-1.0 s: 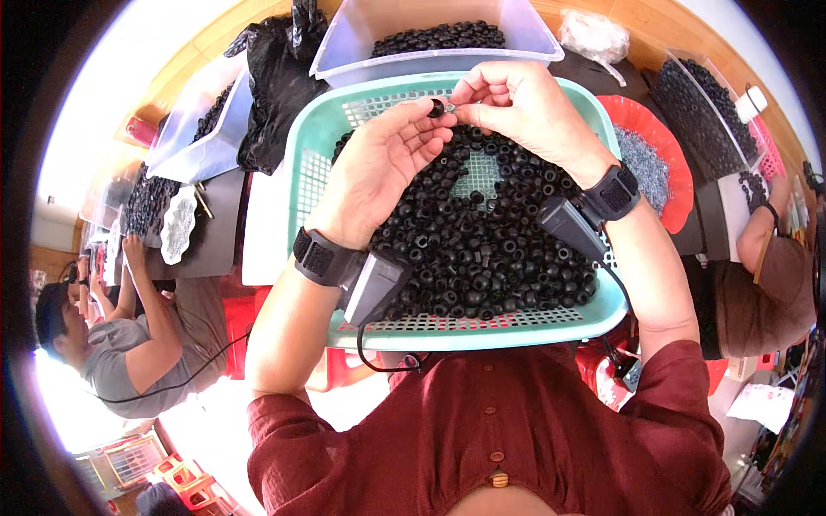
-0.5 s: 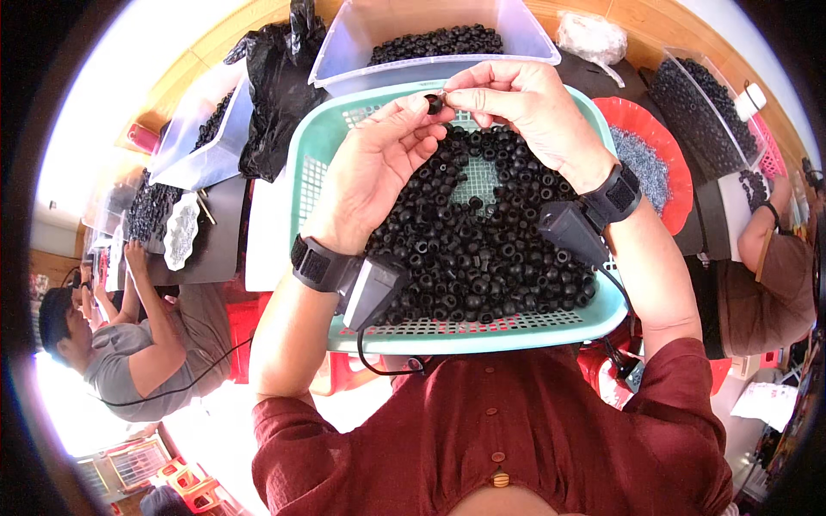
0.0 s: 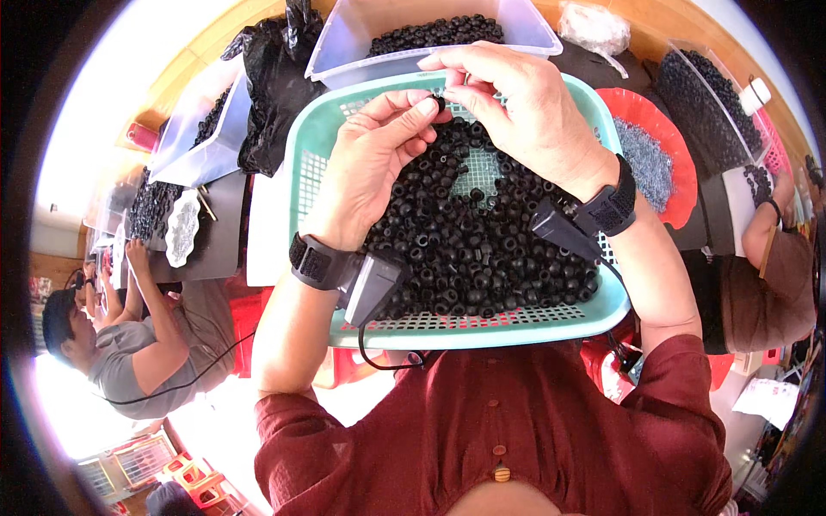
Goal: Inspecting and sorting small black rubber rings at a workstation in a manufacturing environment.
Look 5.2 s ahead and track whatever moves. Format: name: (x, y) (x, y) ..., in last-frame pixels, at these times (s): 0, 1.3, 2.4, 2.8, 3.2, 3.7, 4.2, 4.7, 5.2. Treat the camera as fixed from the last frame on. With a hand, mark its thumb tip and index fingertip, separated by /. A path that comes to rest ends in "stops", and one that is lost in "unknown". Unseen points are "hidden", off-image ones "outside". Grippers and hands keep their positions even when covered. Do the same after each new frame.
small black rubber ring: (438, 103) (415, 83) (428, 99) (429, 96) (429, 95) (426, 92) (433, 96) (430, 99) (436, 94)
left hand: (422, 105)/(432, 101) (389, 83)/(419, 77) (408, 102)/(423, 100) (405, 97)/(424, 93) (405, 94)/(428, 90) (404, 89)/(427, 90) (411, 93)/(438, 90) stops
right hand: (460, 91)/(439, 64) (468, 161)/(473, 151) (445, 108)/(434, 77) (440, 113)/(426, 76) (437, 113)/(425, 75) (439, 110)/(435, 73) (441, 117)/(436, 73) (441, 117)/(435, 75) (446, 112)/(440, 69)

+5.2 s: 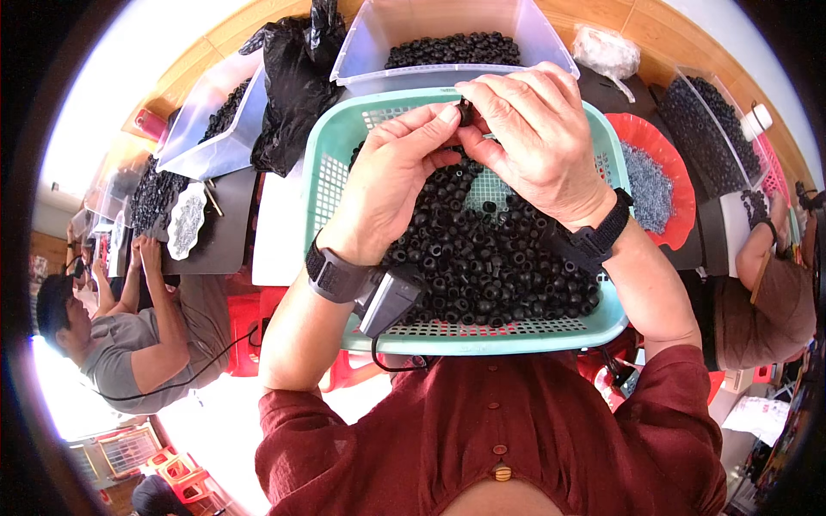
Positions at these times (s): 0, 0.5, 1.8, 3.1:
left hand: (443, 109)/(468, 112) (446, 109)/(470, 111) (451, 99)/(468, 87) (433, 105)/(433, 93)
right hand: (472, 130)/(473, 90) (468, 132)/(469, 94) (466, 70)/(485, 139) (489, 178)/(488, 169)

